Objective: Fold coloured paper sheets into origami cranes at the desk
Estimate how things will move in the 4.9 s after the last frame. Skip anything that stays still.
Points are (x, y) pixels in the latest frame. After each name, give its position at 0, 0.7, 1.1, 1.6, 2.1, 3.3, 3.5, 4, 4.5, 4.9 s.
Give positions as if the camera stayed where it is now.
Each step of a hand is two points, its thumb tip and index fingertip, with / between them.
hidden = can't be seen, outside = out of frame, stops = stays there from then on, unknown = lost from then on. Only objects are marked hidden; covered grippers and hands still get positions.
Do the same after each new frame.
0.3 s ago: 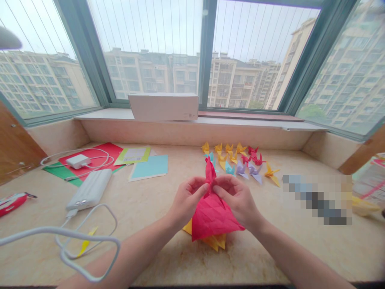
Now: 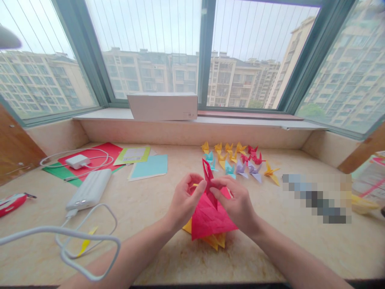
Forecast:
left hand: (208, 182)/(204, 183) (209, 184)/(209, 183) (210, 187)/(212, 183) (206, 184)/(206, 182) (209, 186)/(209, 183) (208, 188)/(213, 184) (209, 185)/(213, 185) (205, 184)/(211, 187) (209, 188)/(210, 191) (208, 184)/(208, 189)
right hand: (213, 190)/(211, 184) (216, 190)/(213, 185) (221, 180)/(222, 177) (216, 190)/(210, 186) (218, 185)/(216, 177) (214, 187)/(215, 175) (215, 187)/(215, 178) (227, 189)/(216, 190) (215, 186)/(219, 180) (214, 190)/(213, 179)

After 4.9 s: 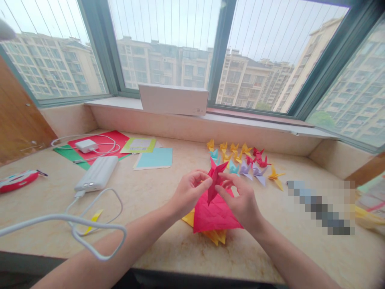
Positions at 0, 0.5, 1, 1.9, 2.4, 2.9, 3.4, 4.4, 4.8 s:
red origami paper: (214, 178) (215, 180) (216, 179) (215, 176) (218, 176) (219, 177) (221, 177) (236, 180) (232, 179)
left hand: (214, 180)/(213, 185) (216, 183)/(215, 188) (214, 180)/(211, 178) (214, 182)/(214, 182) (217, 185)/(219, 181) (215, 186)/(221, 184) (210, 178)/(215, 178) (215, 186)/(215, 168) (224, 199)/(225, 179)
right hand: (218, 186)/(218, 176) (221, 188)/(217, 174) (224, 183)/(220, 174) (221, 184)/(219, 174) (224, 182)/(219, 177) (224, 182)/(220, 180) (231, 181)/(226, 178) (241, 168)/(236, 173) (232, 177)/(233, 177)

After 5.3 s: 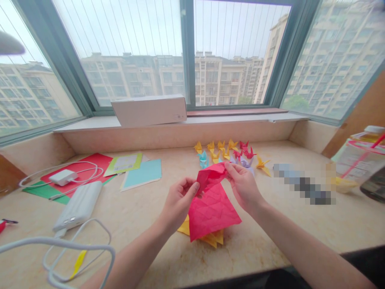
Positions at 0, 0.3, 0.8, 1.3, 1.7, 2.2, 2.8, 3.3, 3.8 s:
red origami paper: (211, 176) (209, 177) (200, 183) (198, 187) (199, 187) (197, 182) (195, 178) (200, 184) (203, 182)
left hand: (201, 183)/(201, 188) (202, 185)/(199, 178) (197, 186)/(198, 182) (194, 187)/(196, 179) (189, 188)/(197, 181) (191, 179)/(191, 177) (191, 176)/(191, 175) (194, 181)/(196, 178) (202, 184)/(204, 181)
right hand: (225, 164)/(220, 167) (218, 170)/(216, 171) (213, 190)/(203, 187) (209, 192)/(202, 188) (205, 201)/(197, 198) (207, 189)/(204, 193) (214, 178)/(210, 179) (208, 194)/(202, 196) (210, 185)/(209, 185)

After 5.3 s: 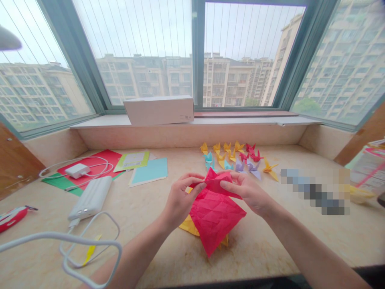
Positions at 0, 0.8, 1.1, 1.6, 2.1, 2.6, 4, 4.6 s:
red origami paper: (217, 181) (207, 185) (208, 183) (208, 178) (204, 179) (203, 175) (211, 213) (212, 215)
stack of creased red and yellow sheets: (213, 222) (213, 222) (213, 222) (213, 222) (213, 222) (213, 222) (213, 222) (225, 260)
left hand: (206, 183)/(208, 186) (205, 185)/(207, 187) (203, 184)/(207, 187) (202, 183)/(203, 186) (200, 185)/(201, 180) (198, 176)/(200, 176) (214, 223)/(216, 198) (207, 197)/(212, 185)
right hand: (221, 183)/(215, 182) (215, 208)/(213, 206) (220, 200)/(216, 204) (227, 191)/(220, 198) (231, 183)/(229, 188) (228, 178)/(219, 175) (225, 216)/(217, 211) (227, 248)/(213, 231)

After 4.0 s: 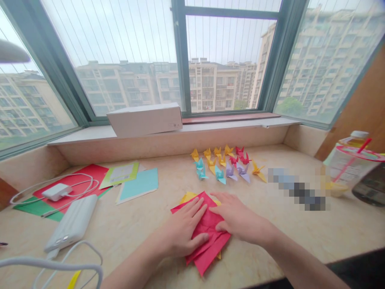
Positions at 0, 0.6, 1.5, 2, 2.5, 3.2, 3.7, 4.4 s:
red origami paper: (203, 225) (204, 227) (206, 221) (206, 217) (213, 212) (218, 219) (199, 215) (183, 214)
stack of creased red and yellow sheets: (206, 252) (208, 277) (199, 251) (204, 213) (206, 189) (206, 216) (195, 214) (189, 237)
left hand: (206, 235)/(208, 207) (197, 208)/(203, 195) (190, 218)/(193, 222) (198, 216)/(194, 198) (201, 209)/(196, 195) (201, 221)/(190, 189) (188, 195)/(187, 197) (191, 208)/(198, 207)
right hand: (217, 226)/(209, 221) (219, 261)/(205, 245) (208, 259)/(198, 235) (219, 222)/(216, 202) unknown

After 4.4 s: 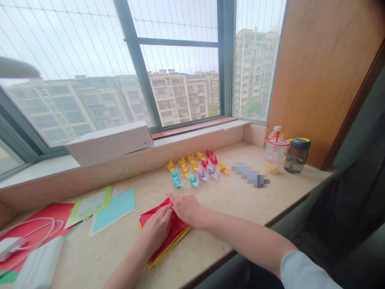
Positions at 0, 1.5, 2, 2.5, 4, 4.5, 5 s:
stack of creased red and yellow sheets: (168, 243) (175, 237) stops
yellow origami crane: (224, 168) (171, 201) (172, 201) (175, 202) (175, 206) (182, 194) (180, 200)
left hand: (169, 218)/(176, 215) (169, 206)/(172, 199) (170, 205)/(174, 200) (171, 207)/(168, 202) (165, 209)/(164, 209) (163, 204)/(167, 204) (177, 216)/(176, 205)
right hand: (175, 204)/(171, 197) (180, 206)/(167, 200) (180, 207)/(172, 203) (180, 209)/(172, 208) (181, 210)/(173, 211) (185, 190)/(184, 191) (181, 191)/(183, 194)

